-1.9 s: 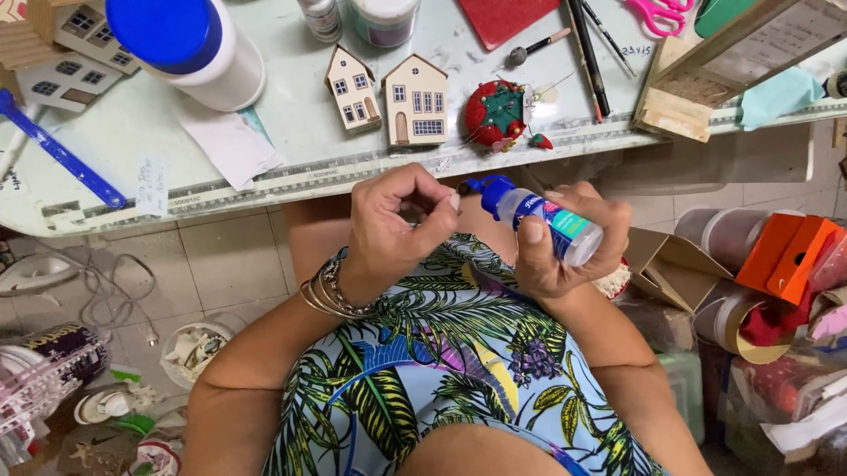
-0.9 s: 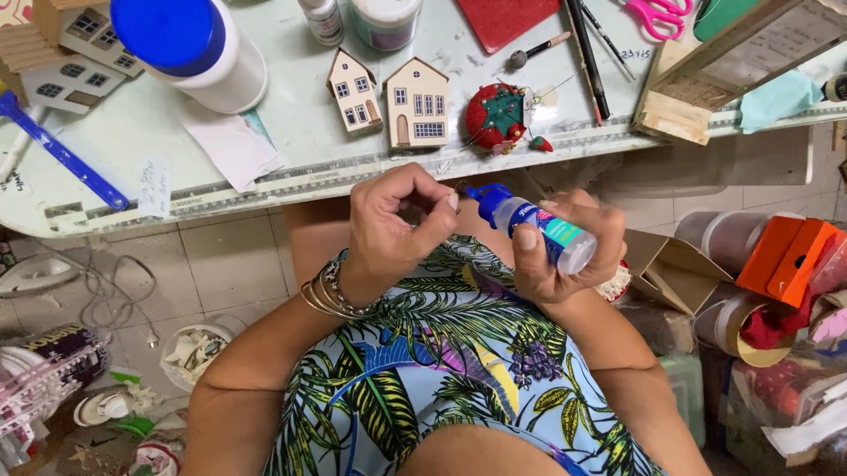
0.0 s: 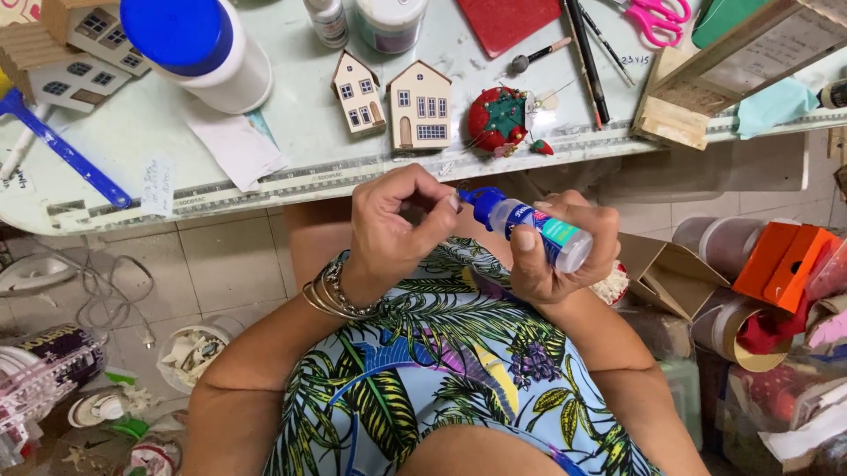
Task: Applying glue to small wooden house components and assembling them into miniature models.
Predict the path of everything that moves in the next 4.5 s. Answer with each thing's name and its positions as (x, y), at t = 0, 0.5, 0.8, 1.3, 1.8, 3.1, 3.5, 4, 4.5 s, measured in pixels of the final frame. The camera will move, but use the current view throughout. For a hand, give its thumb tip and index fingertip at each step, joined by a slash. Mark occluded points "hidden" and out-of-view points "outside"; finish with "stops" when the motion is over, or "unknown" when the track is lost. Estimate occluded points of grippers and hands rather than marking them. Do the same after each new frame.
small glue bottle with blue cap: (533, 229) (542, 234) (536, 230) (540, 228) (541, 224) (597, 231) (566, 141) (564, 125) (564, 125)
right hand: (524, 228)/(546, 210) (532, 235)/(554, 217) (527, 229)/(551, 213) (531, 232)/(553, 215) (535, 225)/(555, 209) (596, 244)/(607, 216) (550, 146)/(584, 141) (505, 192)/(511, 178) (463, 208)/(467, 185)

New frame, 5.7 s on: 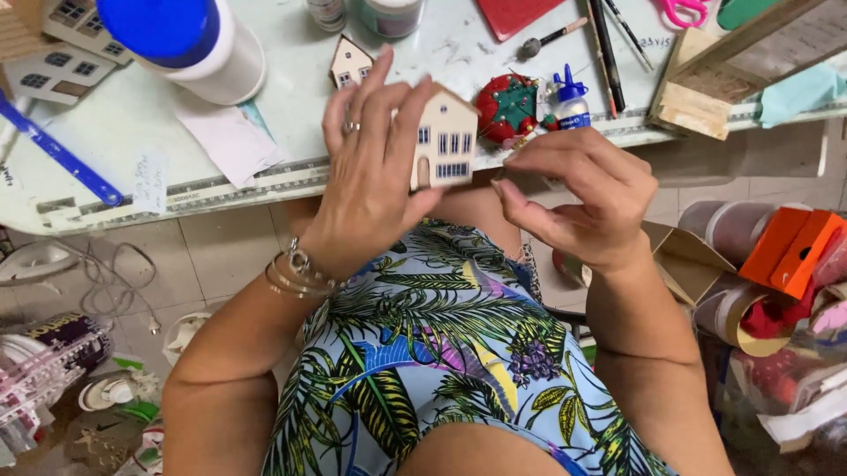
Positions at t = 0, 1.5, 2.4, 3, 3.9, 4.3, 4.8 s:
wide miniature wooden house: (441, 139) (478, 204) (470, 205) (458, 214) stops
round dark metal ornament: hidden (492, 177) (477, 185) (457, 202) stops
left hand: (449, 180)/(424, 84) (478, 245)/(477, 164) (475, 256)/(459, 174) (446, 213)/(436, 176) (444, 209)/(435, 186) stops
right hand: (493, 180)/(513, 163) (498, 186)/(505, 167) (516, 202)/(527, 158) (479, 212)/(476, 182) (460, 206)/(470, 184) stops

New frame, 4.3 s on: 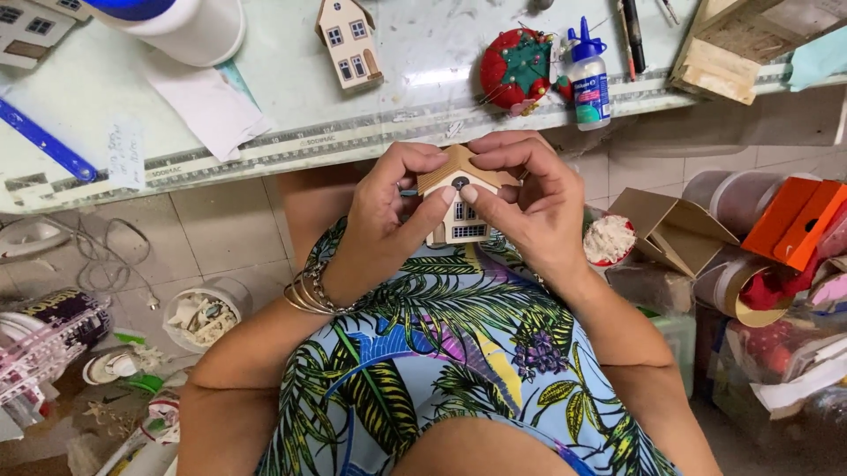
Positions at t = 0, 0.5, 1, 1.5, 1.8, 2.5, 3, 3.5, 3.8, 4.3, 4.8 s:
wide miniature wooden house: (459, 197) (459, 198) (458, 198) (458, 197) (457, 196) (457, 195) (458, 196) (457, 193) (450, 185) (445, 150) (449, 91)
round dark metal ornament: (461, 182) (460, 185) (460, 186) (460, 185) (459, 186) (459, 185) (460, 183) (460, 174) (447, 160) (449, 118) (452, 54)
left hand: (447, 194)/(440, 167) (447, 194)/(439, 170) (448, 194)/(439, 172) (450, 193)/(439, 171) (447, 193)/(437, 171) (446, 193)/(437, 168) (447, 191)/(438, 167) (436, 181)/(447, 150) (417, 169)/(429, 141) outside (304, 115)/(314, 111)
right hand: (464, 188)/(478, 162) (462, 191)/(478, 164) (467, 188)/(477, 165) (466, 188)/(477, 166) (461, 188)/(475, 169) (461, 186)/(474, 169) (465, 185)/(476, 167) (484, 184)/(482, 152) (430, 258)/(465, 129) (425, 204)/(466, 101) (437, 146)/(481, 42)

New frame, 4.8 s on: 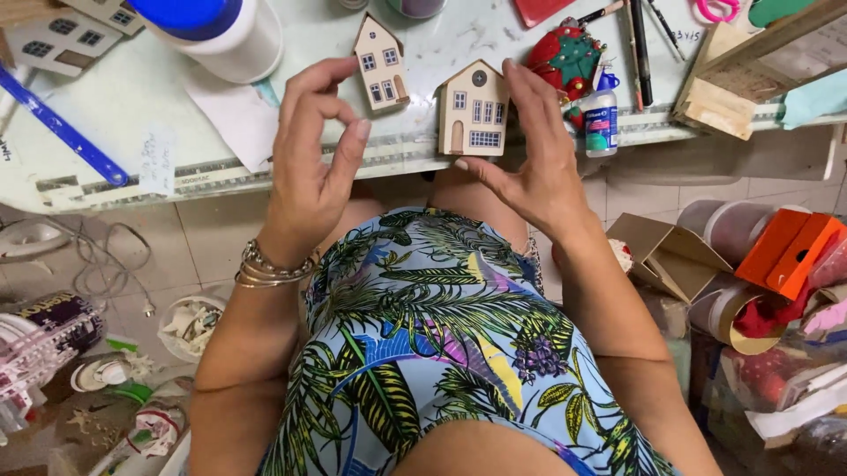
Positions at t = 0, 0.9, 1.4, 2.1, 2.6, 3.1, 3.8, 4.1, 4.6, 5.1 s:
small glue bottle with blue cap: (601, 116) (601, 116) (658, 103) (696, 143) (698, 180) (640, 199) (558, 187) (574, 178) (560, 186) (597, 191)
narrow miniature wooden house: (381, 66) (390, 65) (383, 96) (387, 116) stops
left hand: (353, 124)/(360, 121) (421, 106)/(359, 15) (420, 132)/(362, 40) outside (469, 50)/(477, 37) (509, 192)/(515, 173) (509, 198)/(505, 181) (501, 205)/(499, 193) (500, 209)/(497, 201) (486, 200)/(482, 200)
right hand: (462, 159)/(509, 68) (610, 129)/(651, 108) (645, 120)/(678, 93) (716, 166)/(712, 149) (745, 200)/(714, 182) (617, 223)/(689, 214) (517, 197)/(536, 177) (518, 194)/(542, 186) (509, 203)/(531, 190) (583, 216)/(610, 171)

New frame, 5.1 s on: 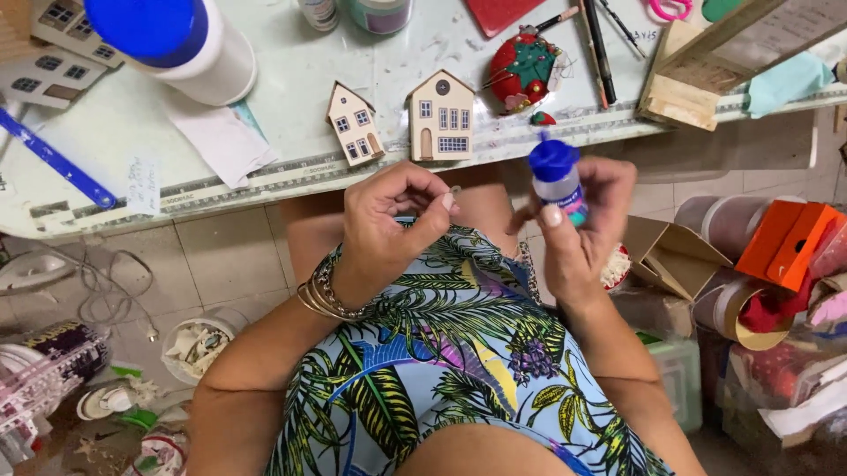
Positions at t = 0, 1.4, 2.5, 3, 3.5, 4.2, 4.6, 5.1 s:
small glue bottle with blue cap: (559, 184) (532, 259) (532, 256) (531, 257) (526, 261) (527, 257) (526, 259) (533, 261)
tiny metal ring ornament: (455, 190) (468, 202) stops
left hand: (451, 198)/(448, 198) (463, 207)/(457, 213) (462, 206)/(456, 212) (461, 207)/(457, 211) (458, 206)/(455, 210) (458, 206)/(455, 210) (457, 206)/(453, 210) (462, 209)/(460, 215)
right hand: (544, 208)/(569, 164) (518, 269)/(551, 242) (519, 271)/(550, 241) (516, 269)/(548, 242) (510, 271)/(541, 245) (512, 267)/(543, 240) (513, 269)/(542, 243) (521, 270)/(551, 249)

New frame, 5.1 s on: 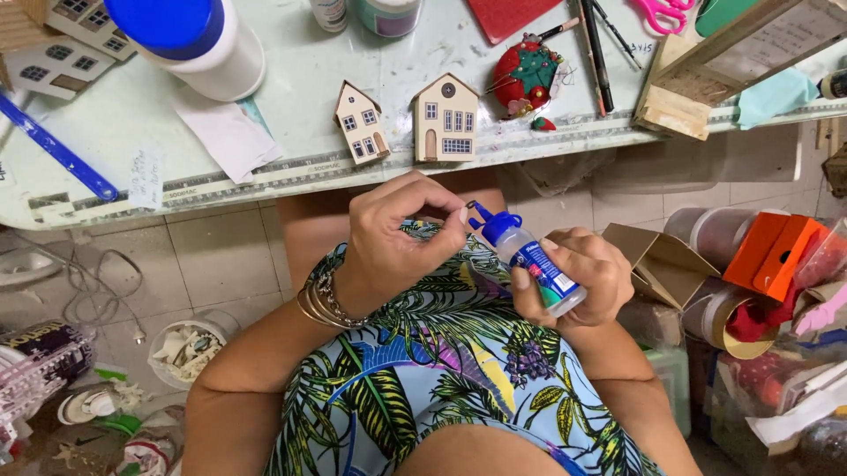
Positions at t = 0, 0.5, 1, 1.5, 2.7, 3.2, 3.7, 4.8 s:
small glue bottle with blue cap: (533, 263) (531, 264) (544, 266) (546, 268) (534, 267) (534, 263) (537, 255) (542, 248)
right hand: (521, 271)/(551, 251) (521, 271)/(548, 254) (531, 272)/(559, 252) (527, 273)/(562, 248) (515, 278)/(554, 246) (511, 272)/(552, 243) (519, 266)/(556, 235) (522, 263)/(560, 229)

